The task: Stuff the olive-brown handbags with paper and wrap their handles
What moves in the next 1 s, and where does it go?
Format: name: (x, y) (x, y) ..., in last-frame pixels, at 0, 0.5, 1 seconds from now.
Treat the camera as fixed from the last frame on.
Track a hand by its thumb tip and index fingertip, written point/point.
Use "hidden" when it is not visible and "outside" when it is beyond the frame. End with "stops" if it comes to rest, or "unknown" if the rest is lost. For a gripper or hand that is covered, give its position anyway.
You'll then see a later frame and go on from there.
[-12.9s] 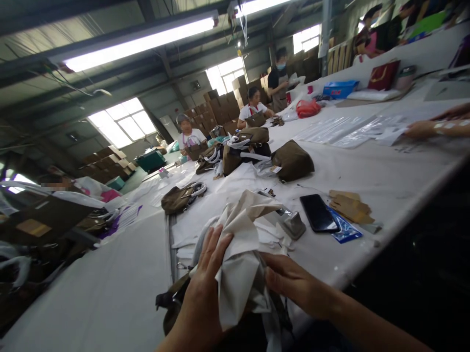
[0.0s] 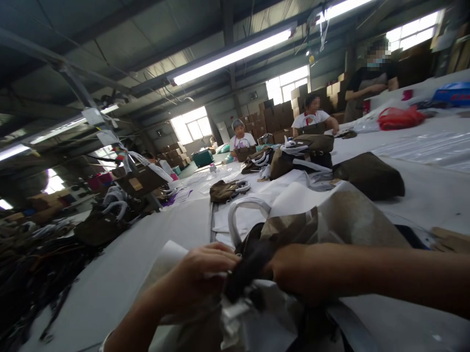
olive-brown handbag: (283, 308) (293, 308) (285, 317)
stuffing paper sheet: (286, 254) (288, 282) (274, 269)
left hand: (234, 276)/(243, 274) (251, 270)/(264, 257) unknown

